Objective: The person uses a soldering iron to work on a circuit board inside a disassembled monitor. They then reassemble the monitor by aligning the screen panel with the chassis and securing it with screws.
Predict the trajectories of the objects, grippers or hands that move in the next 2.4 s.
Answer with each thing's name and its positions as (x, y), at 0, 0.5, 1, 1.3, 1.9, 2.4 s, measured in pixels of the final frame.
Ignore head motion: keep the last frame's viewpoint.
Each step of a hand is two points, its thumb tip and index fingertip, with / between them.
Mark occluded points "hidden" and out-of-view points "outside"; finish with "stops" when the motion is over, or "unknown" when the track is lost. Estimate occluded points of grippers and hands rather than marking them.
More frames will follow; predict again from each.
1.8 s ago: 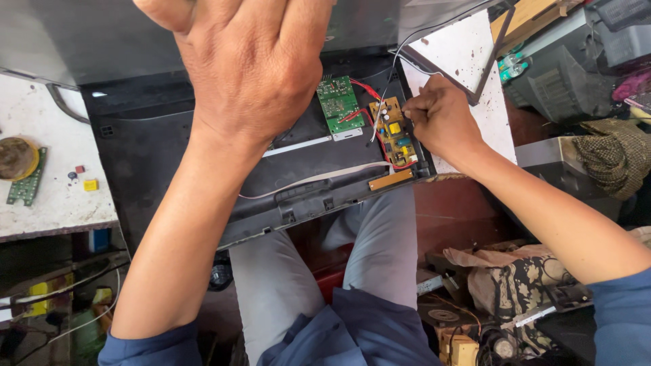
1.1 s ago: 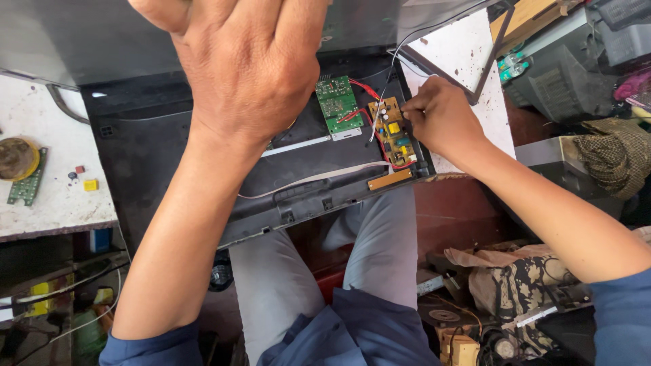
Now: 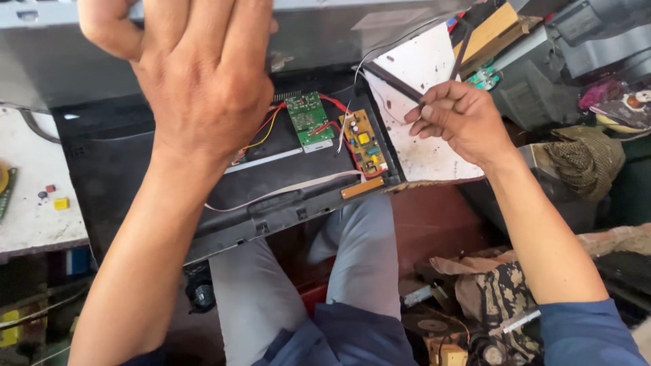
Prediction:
grey metal-backed screen panel: (244, 46) (227, 52) (196, 29) (202, 22) (216, 33) (230, 44)
thin white wire: (387, 107) (363, 103) (320, 85) (275, 46) (256, 51) (260, 57)
left hand: (235, 42)/(250, 11) (231, 42)/(240, 14) (222, 9)/(239, 30) (261, 55)/(234, 33) (252, 61)/(232, 44) (243, 57)/(243, 53)
right hand: (428, 110)/(425, 104) (415, 121)/(402, 104) (318, 78)/(307, 65) (287, 42)/(291, 18) (260, 59)/(268, 43) (268, 56)/(285, 47)

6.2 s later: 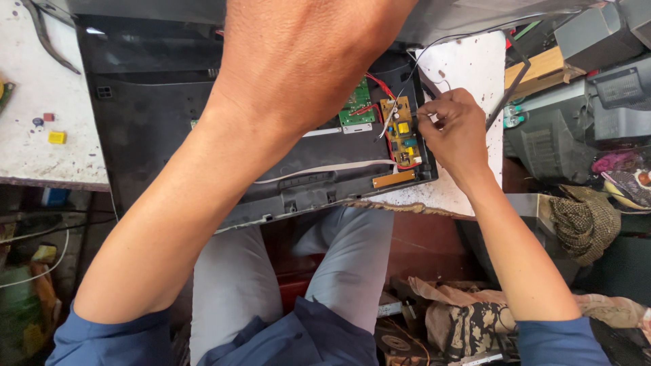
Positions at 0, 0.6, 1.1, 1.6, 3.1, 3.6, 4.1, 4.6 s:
grey metal-backed screen panel: hidden hidden hidden (293, 11) (284, 6) (278, 8) (272, 8) (255, 15)
thin white wire: (427, 79) (429, 78) (429, 79) (451, 93) (429, 81) (425, 78) (420, 69) (433, 67)
right hand: (422, 119)/(420, 113) (420, 118)/(419, 113) (417, 117)/(415, 113) (457, 119)/(457, 112) (419, 123)/(415, 113) (429, 113)/(427, 102) (420, 108)/(417, 103) (419, 110)/(413, 104)

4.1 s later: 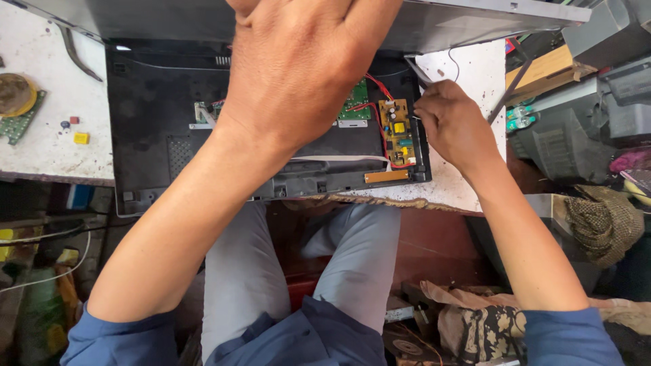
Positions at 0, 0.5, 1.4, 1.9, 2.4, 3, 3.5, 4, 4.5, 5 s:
grey metal-backed screen panel: (270, 20) (254, 27) (254, 25) (254, 25) (261, 26) (270, 26) (266, 27) (264, 30) (264, 29) (260, 31)
thin white wire: (419, 73) (432, 72) (431, 71) (430, 68) (421, 75) stops
left hand: (338, 29)/outside (358, 50)/(387, 12) (357, 51)/(387, 14) (354, 47)/(387, 7) (354, 45)/(391, 0) (355, 49)/outside (352, 50)/(391, 2) (350, 50)/(388, 3) (353, 49)/(390, 4) (347, 46)/(386, 8)

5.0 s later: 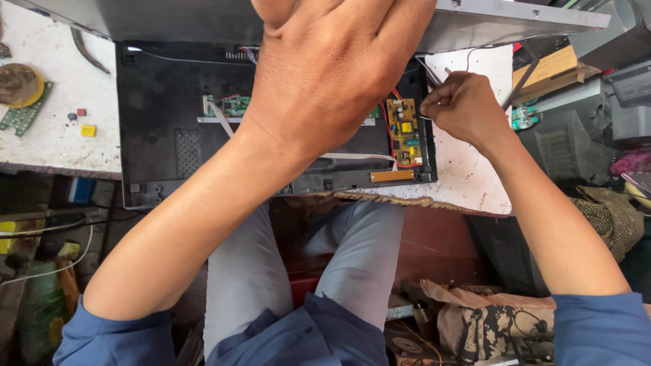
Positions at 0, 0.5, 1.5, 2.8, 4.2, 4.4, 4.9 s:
grey metal-backed screen panel: (280, 20) (288, 14) (292, 15) (300, 21) (333, 40) (336, 44) (310, 86)
thin white wire: (429, 73) (432, 72) (434, 73) (437, 81) (419, 72) (420, 68) (413, 71)
left hand: (367, 37)/outside (371, 40)/outside (371, 38)/outside (368, 34)/outside (378, 52)/(408, 22) (383, 59)/(409, 28) (356, 119)/(373, 91)
right hand: (427, 110)/(426, 105) (428, 110)/(424, 104) (425, 110)/(420, 102) (444, 105)/(439, 99) (427, 85)/(439, 79) (429, 88)/(428, 86) (528, 94)/(466, 89)

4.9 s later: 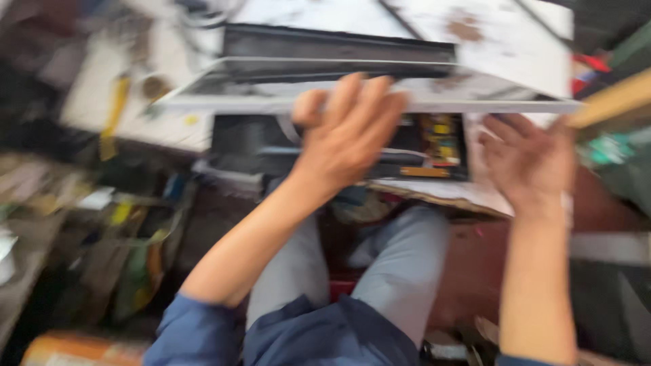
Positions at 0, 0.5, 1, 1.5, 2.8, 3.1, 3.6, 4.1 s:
grey metal-backed screen panel: (351, 86) (343, 80) (387, 59) (363, 51) (355, 33) (352, 32) (329, 24) (327, 22)
left hand: (386, 116)/(399, 91) (375, 90)/(391, 62) (360, 65)/(400, 23) (313, 59)/(270, 9) (235, 43)/(223, 30) (230, 44)/(217, 30) (236, 38)/(222, 30) (238, 35)/(227, 32)
right hand: (571, 115)/(510, 112) (449, 183)/(462, 152) (387, 137)/(404, 129) (447, 78)/(470, 65) (288, 101)/(287, 98) (292, 95)/(288, 95) (291, 101)/(295, 98) (296, 105)/(299, 91)

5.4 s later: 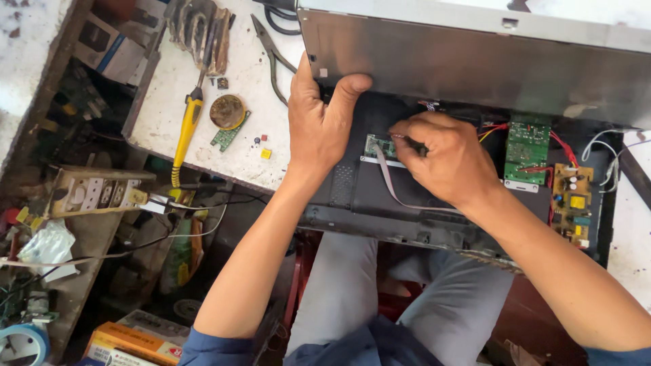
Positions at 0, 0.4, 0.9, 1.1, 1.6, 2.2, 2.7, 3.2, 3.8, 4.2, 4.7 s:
grey metal-backed screen panel: (488, 66) (483, 60) (480, 58) (482, 56) (483, 60) (495, 64) (497, 70) (498, 72) (497, 71) (503, 77) (507, 91)
small red and black wire connector: (399, 136) (390, 136) (387, 135) (387, 136) (386, 137) (384, 139) (385, 139) (383, 143) (376, 143) (388, 140) (380, 144)
left hand: (367, 74)/(350, 59) (375, 75)/(349, 58) (377, 75)/(354, 55) (379, 76)/(350, 50) (380, 76)/(347, 47) (376, 73)/(349, 51) (368, 76)/(341, 56) (367, 75)/(339, 56) (367, 74)/(333, 56) (359, 77)/(336, 56) (355, 81)/(336, 54)
right hand: (398, 141)/(397, 133) (392, 142)/(392, 133) (390, 142)/(391, 134) (390, 143)/(390, 134) (387, 144)/(386, 133) (385, 146)/(384, 138) (390, 146)/(389, 136) (387, 148)/(386, 137) (376, 147)/(379, 142) (392, 152)/(384, 132) (383, 150)/(383, 140)

